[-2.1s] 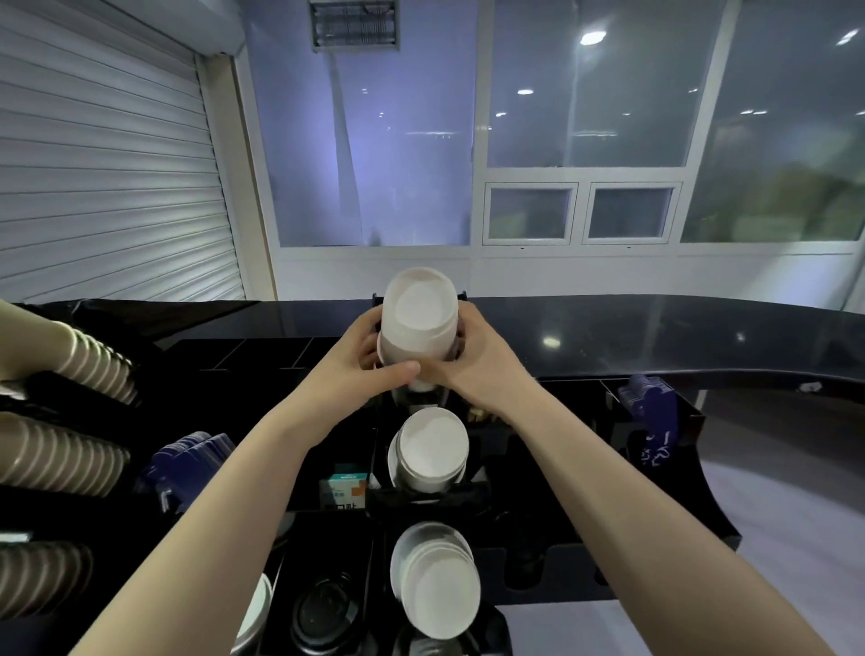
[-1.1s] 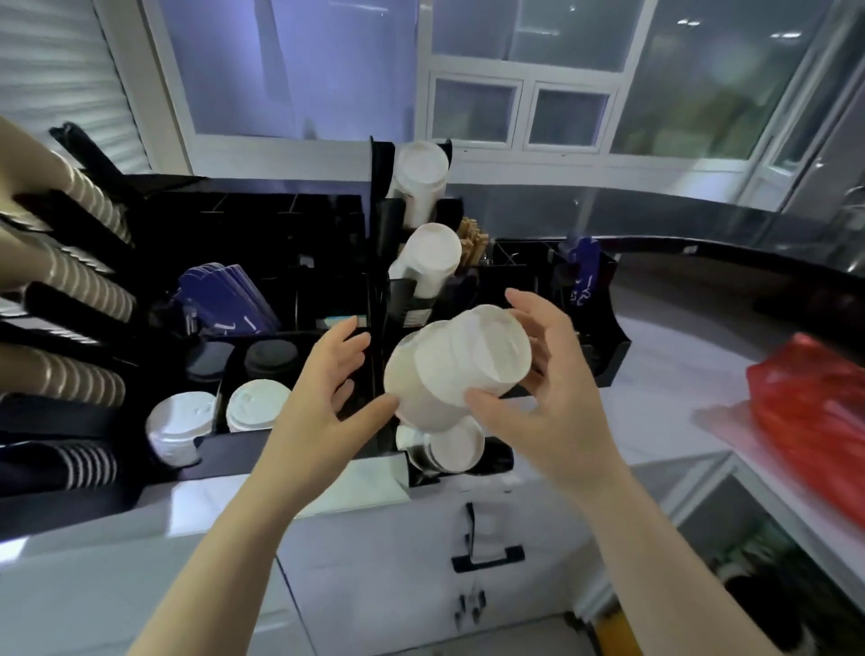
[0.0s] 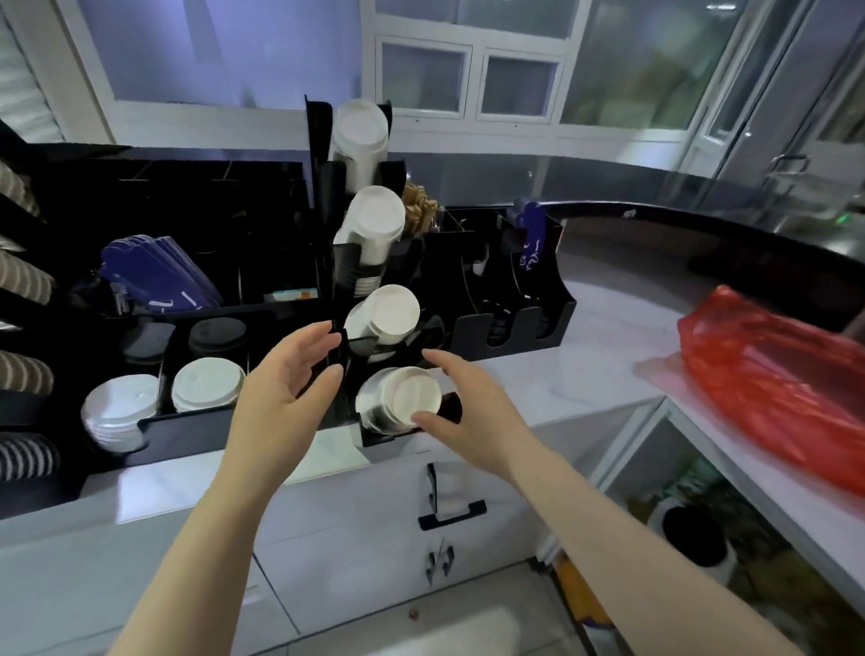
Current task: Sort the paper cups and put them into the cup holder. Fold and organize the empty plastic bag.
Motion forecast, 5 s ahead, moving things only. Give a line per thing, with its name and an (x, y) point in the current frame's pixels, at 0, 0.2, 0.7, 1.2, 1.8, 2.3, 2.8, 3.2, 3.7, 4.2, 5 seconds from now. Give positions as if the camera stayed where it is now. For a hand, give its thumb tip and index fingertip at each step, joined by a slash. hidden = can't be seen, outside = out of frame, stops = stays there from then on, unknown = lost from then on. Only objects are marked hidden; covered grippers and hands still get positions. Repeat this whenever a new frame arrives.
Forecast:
red plastic bag: (777, 379) (777, 379) (777, 379) (777, 379) (777, 379) (777, 379) (862, 350) outside (818, 296) (773, 324) (780, 332)
left hand: (334, 368)/(336, 321) (378, 355)/(382, 306) (556, 307)/(547, 263) (541, 296)/(527, 249) (671, 306)/(683, 288) (833, 393)/(852, 376) (776, 384)/(807, 351) (774, 321)/(741, 275) (805, 331)/(780, 327) (715, 365)/(721, 342) (636, 325)/(643, 305)
right hand: (412, 414)/(422, 348) (439, 390)/(438, 347) (551, 326)/(537, 298) (542, 292)/(526, 263) (734, 340)/(732, 322) outside outside outside (836, 366)/(830, 325) (839, 390)/(832, 385) outside

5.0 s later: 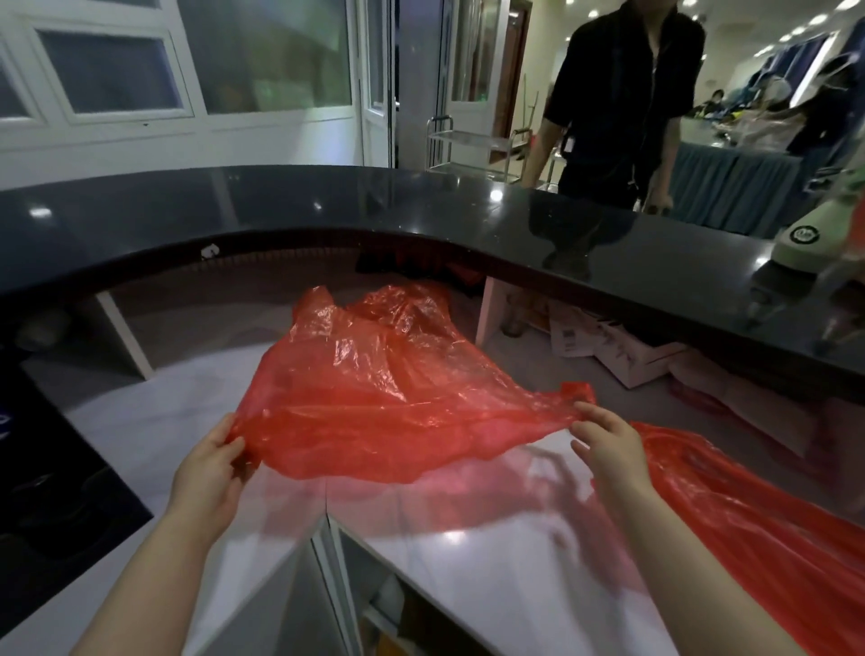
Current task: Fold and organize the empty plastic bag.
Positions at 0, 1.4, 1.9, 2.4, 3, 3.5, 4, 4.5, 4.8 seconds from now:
red plastic bag: (392, 390) (374, 401) (388, 407) (406, 422) (408, 430) (400, 439) (391, 428) (392, 432) (369, 441)
left hand: (241, 440)/(242, 402) (228, 460)/(234, 429) (211, 488)/(232, 439) (240, 506)/(228, 450) (309, 523)/(292, 480) (286, 395)/(274, 372) (307, 333)/(304, 331) (316, 352)/(320, 359) (285, 347)/(287, 354)
right hand: (574, 427)/(571, 404) (555, 423)/(573, 380) (611, 441)/(601, 422) (597, 475)/(610, 437) (520, 509)/(508, 482) (491, 395)/(482, 388) (461, 324)/(442, 299) (445, 333)/(432, 321) (463, 370)/(477, 369)

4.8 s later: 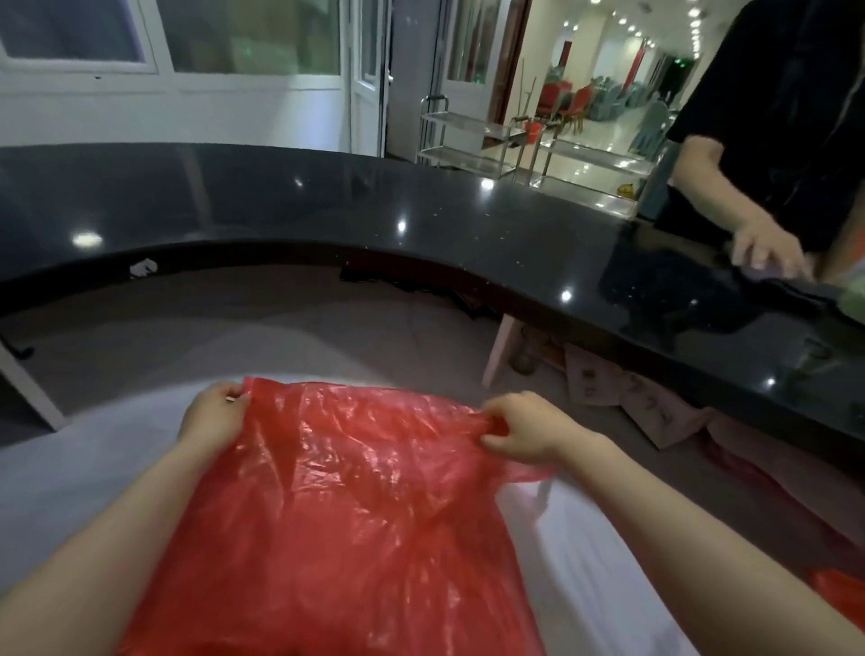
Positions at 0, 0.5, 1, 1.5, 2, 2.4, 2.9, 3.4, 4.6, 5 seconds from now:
red plastic bag: (351, 527) (367, 564) (351, 567) (372, 555) (379, 555) (396, 550) (374, 560) (402, 561) (486, 598) (475, 617)
left hand: (246, 392)/(249, 399) (259, 402)/(259, 407) (235, 404)/(234, 410) (268, 386)/(255, 381) (336, 438)/(332, 412) (348, 427)/(342, 388) (346, 473)/(335, 420) (338, 488)/(329, 434) (355, 655)/(325, 551) outside
right hand: (476, 441)/(493, 437) (549, 543)/(554, 438) (607, 529)/(599, 503) (653, 512)/(640, 476) (450, 468)/(469, 432) (518, 474)/(553, 440) (377, 505)/(414, 452) (464, 525)/(482, 479) outside/(614, 641) outside

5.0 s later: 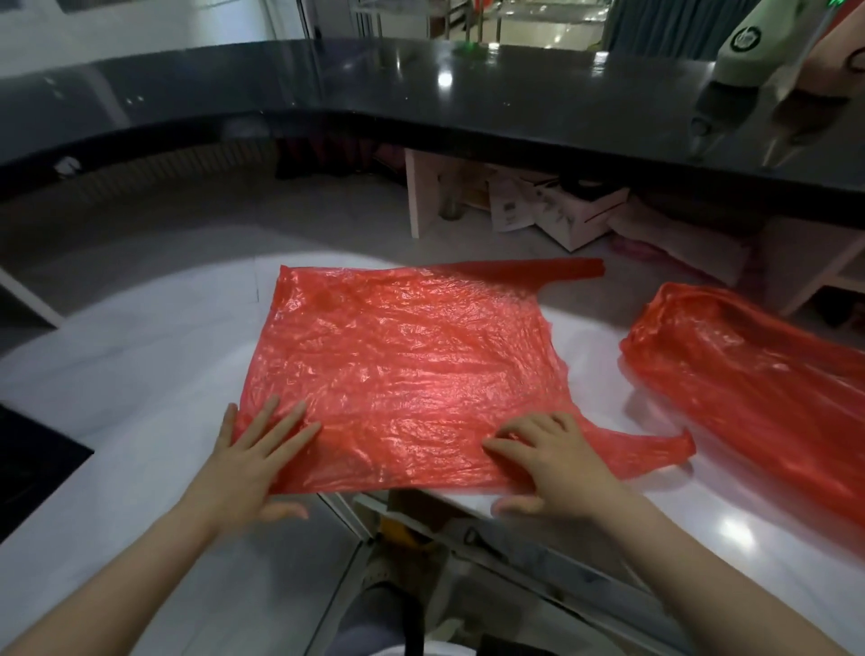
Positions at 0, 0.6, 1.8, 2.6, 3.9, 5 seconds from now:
red plastic bag: (406, 376) (409, 332) (345, 330) (389, 342) (379, 351) (370, 350)
left hand: (311, 509)/(312, 427) (224, 408)/(237, 396) (93, 352)/(145, 346) (246, 378)/(243, 390) (316, 341)/(295, 313) (298, 330)/(281, 300)
right hand: (492, 501)/(489, 444) (527, 379)/(527, 379) (473, 337)/(473, 340) (506, 335)/(525, 327) (386, 363)/(397, 321) (481, 296)/(516, 282)

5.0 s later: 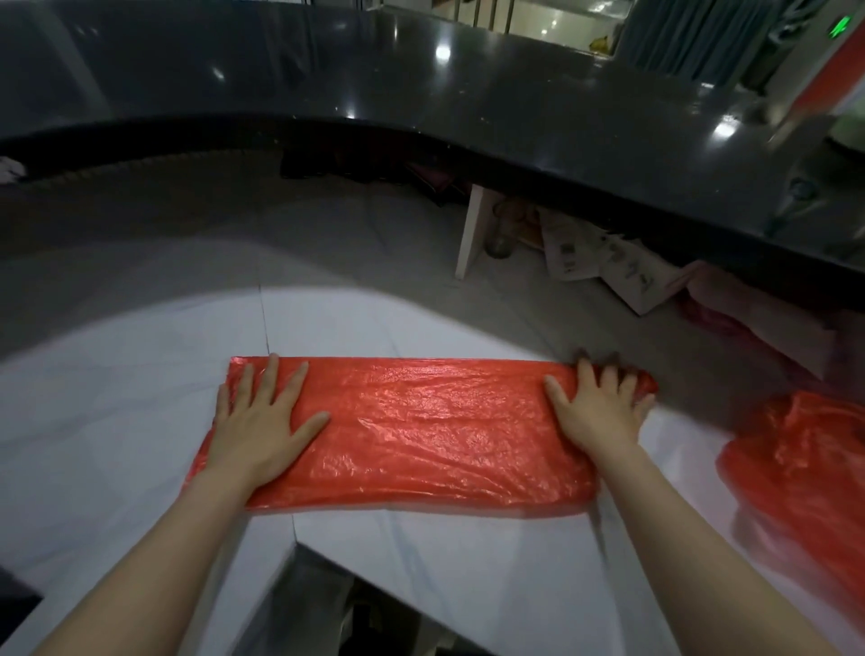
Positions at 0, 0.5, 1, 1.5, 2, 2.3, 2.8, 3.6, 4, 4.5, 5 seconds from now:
red plastic bag: (412, 433) (401, 434) (313, 493) (318, 448) (306, 461) (325, 455) (342, 452) (367, 457) (401, 466) (412, 476) (402, 467)
left hand: (325, 407)/(299, 358) (317, 450)/(260, 413) (217, 574)/(127, 584) (206, 572)/(165, 524) (191, 590)/(153, 573) (239, 589)/(203, 560) outside/(274, 605) (345, 644)/(356, 608) (345, 626)/(345, 618) (344, 617)/(347, 641) (346, 599)/(349, 640)
right hand: (550, 373)/(583, 352) (541, 467)/(562, 411) (408, 520)/(404, 459) (418, 513)/(410, 457) (355, 502)/(351, 446) (375, 481)/(374, 416) (391, 616)/(377, 522) (498, 576)/(474, 546) (504, 545)/(491, 533) (519, 547)/(494, 510) (498, 524)/(498, 526)

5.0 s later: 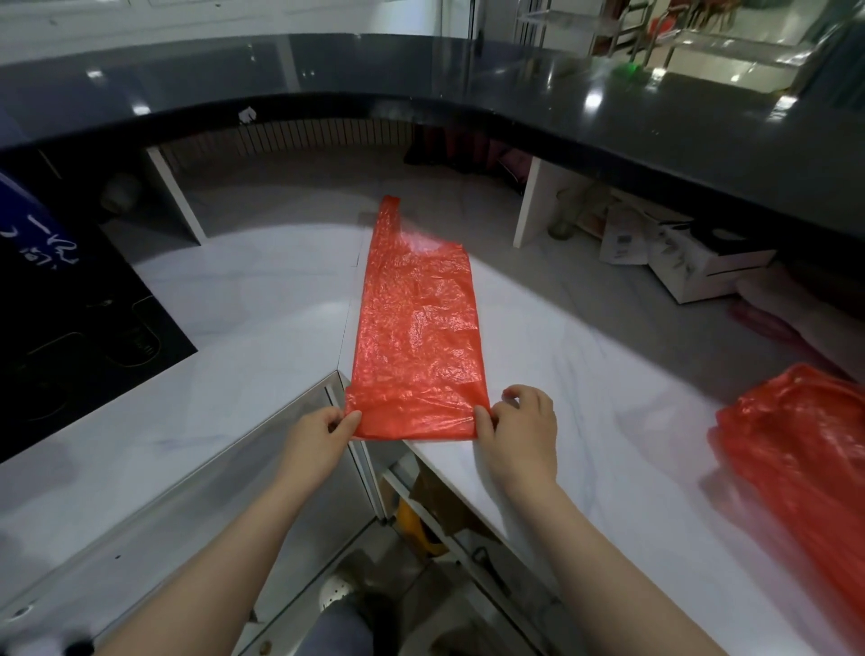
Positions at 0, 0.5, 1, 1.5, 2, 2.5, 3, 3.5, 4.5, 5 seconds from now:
red plastic bag: (419, 338) (410, 335) (419, 336) (438, 337) (435, 351) (426, 348) (444, 348) (456, 360) (466, 373) (462, 358)
left hand: (357, 409)/(351, 436) (419, 456)/(437, 398) (376, 426)/(391, 385) (370, 408)/(375, 391) (376, 406)/(367, 386) (416, 457)/(444, 401) (380, 420)/(395, 395) (395, 396)/(372, 362) (438, 472)/(439, 406) (403, 406)/(409, 385)
right hand: (481, 403)/(485, 419) (461, 410)/(484, 375) (445, 435)/(455, 382) (495, 412)/(488, 406) (501, 405)/(514, 384) (456, 427)/(461, 394) (494, 425)/(485, 399) (506, 410)/(520, 387) (522, 448)/(511, 403) (485, 440)/(506, 397)

